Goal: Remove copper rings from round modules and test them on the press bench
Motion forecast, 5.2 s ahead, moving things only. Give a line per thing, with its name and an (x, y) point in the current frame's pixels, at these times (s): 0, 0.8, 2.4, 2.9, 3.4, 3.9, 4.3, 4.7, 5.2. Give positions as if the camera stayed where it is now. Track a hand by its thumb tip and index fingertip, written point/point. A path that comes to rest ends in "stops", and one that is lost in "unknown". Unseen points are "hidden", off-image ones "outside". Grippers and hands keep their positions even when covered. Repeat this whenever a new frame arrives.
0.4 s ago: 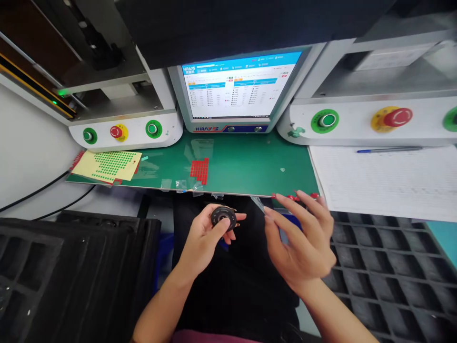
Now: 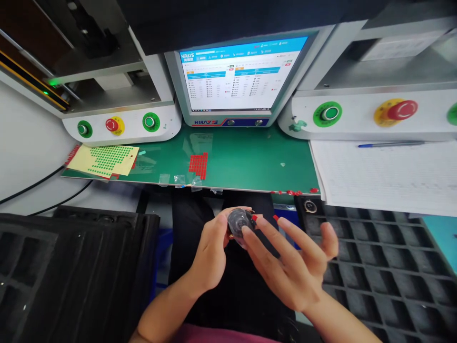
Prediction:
round copper-rimmed watch module: (239, 222) (237, 221) hidden hidden hidden (318, 230) stops
round copper-rimmed watch module: hidden hidden outside outside outside (236, 276) (252, 307) (227, 258) (215, 262)
small red sticker: (255, 218) (291, 212) hidden hidden (220, 226) (220, 219) (219, 211) (260, 273) (259, 256)
small red sticker: (276, 218) hidden hidden hidden (225, 218) (255, 192) (232, 186) hidden hidden
left hand: (225, 208)/(252, 212) (240, 213)/(250, 209) (170, 288)/(176, 271) outside (36, 342)/outside (234, 268)/(215, 265) (244, 278)/(275, 289) (222, 239)/(247, 237) (252, 259)/(246, 256)
right hand: (256, 239)/(243, 234) (269, 244)/(269, 230) unknown

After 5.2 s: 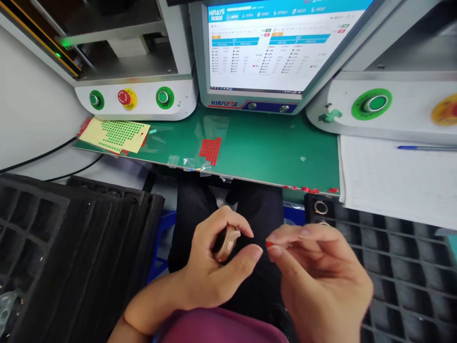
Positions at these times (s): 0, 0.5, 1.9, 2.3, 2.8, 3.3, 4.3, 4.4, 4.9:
round copper-rimmed watch module: (226, 244) (236, 252) (249, 243) (251, 241) (255, 243) (256, 250) (285, 246) (292, 247) (291, 241)
small red sticker: (269, 245) (268, 245) hidden (249, 262) (248, 255) (247, 250) (275, 247) (274, 247) (269, 247)
left hand: (263, 247)/(255, 243) (264, 246)/(270, 243) (241, 214)/(258, 235) (239, 217)/(257, 236) (245, 220)/(262, 244) (256, 214)/(270, 244) (279, 251)/(292, 243) (282, 254)/(296, 242) (280, 249)/(288, 243)
right hand: (266, 242)/(295, 243) (267, 247)/(309, 255) (247, 259)/(280, 263) (244, 259)/(280, 260) (243, 268)/(266, 239) (263, 248)/(260, 223) (282, 244)/(279, 237) (279, 243)/(283, 241) (278, 240)/(282, 243)

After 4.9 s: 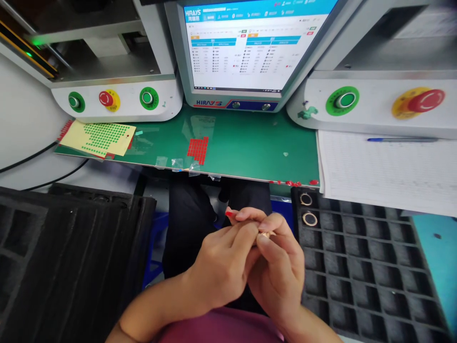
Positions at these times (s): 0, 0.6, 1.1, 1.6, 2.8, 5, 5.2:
round copper-rimmed watch module: (264, 235) (257, 264) (259, 255) (237, 154) (237, 158) stops
round copper-rimmed watch module: hidden hidden hidden hidden hidden (135, 262) (217, 250)
small red sticker: (230, 214) hidden hidden hidden hidden (239, 237) (239, 227)
left hand: (261, 243)/(269, 237) (241, 241)/(270, 275) (246, 224)/(272, 250) (239, 151)/(242, 148) (296, 229)/(292, 233) (141, 268)/(132, 274) (223, 248)/(220, 248)
right hand: (259, 235)/(262, 237) (244, 277)/(249, 229) (253, 271)/(254, 223) (293, 196)/(324, 180) (295, 230)/(381, 213) (249, 250)/(266, 232) (245, 247)/(269, 221)

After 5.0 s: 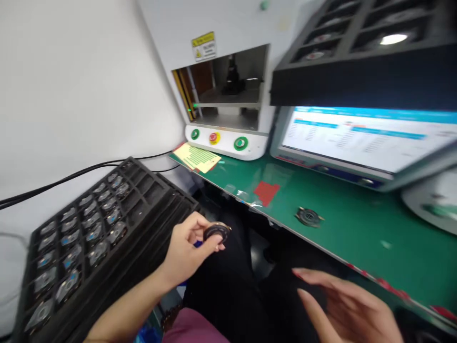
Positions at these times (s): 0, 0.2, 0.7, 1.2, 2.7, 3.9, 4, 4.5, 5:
round copper-rimmed watch module: (216, 233) (273, 265) (311, 276) (305, 273) (331, 291) (310, 271) (312, 273) (315, 284) (310, 285)
small red sticker: (296, 272) (302, 258) (333, 249) (344, 260) (346, 310) (320, 276) (321, 277) (315, 274) (310, 270)
left hand: (220, 238)/(211, 239) (279, 267)/(276, 265) (301, 252)/(309, 284) (307, 297)/(328, 284) (333, 337)/(365, 272) (315, 277)/(330, 292) (318, 283)/(335, 295) (316, 299)/(355, 304) (305, 256)/(318, 305)
right hand: (303, 288)/(329, 284) (302, 277)/(335, 267) (321, 288)/(379, 264) (340, 302)/(405, 278) (352, 299)/(360, 302) (331, 273)/(335, 266) (328, 271)/(337, 267) (325, 276)/(341, 284) (286, 301)/(354, 281)

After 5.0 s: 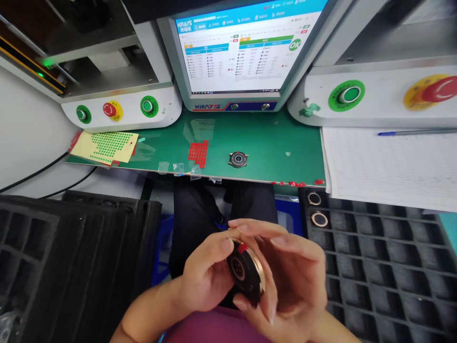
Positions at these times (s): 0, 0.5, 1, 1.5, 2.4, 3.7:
round copper-rimmed watch module: (246, 271) (248, 274) (242, 269) (238, 272) (282, 202) (291, 171)
left hand: (234, 235)/(259, 288) (238, 238)/(260, 283) (231, 235)/(257, 272) (224, 241)/(253, 278) (236, 168)/(235, 153) (237, 162)/(238, 151)
right hand: (233, 302)/(279, 246) (238, 312)/(287, 239) (238, 306)/(272, 246) (233, 311)/(267, 251) (274, 211)/(322, 192) (285, 178)/(304, 160)

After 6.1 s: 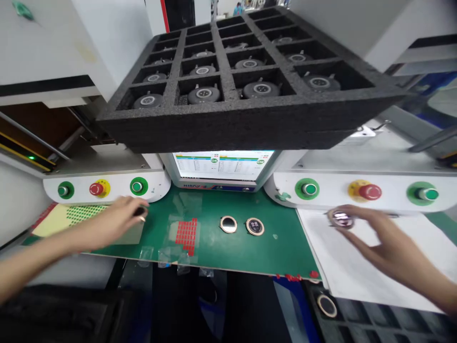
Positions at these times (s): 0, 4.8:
round copper-rimmed watch module: (341, 218) (312, 232)
round copper-rimmed watch module: (141, 212) (169, 262)
left hand: (142, 212)/(144, 210) (169, 249)/(180, 234)
right hand: (342, 225)/(341, 213) (212, 197)/(217, 193)

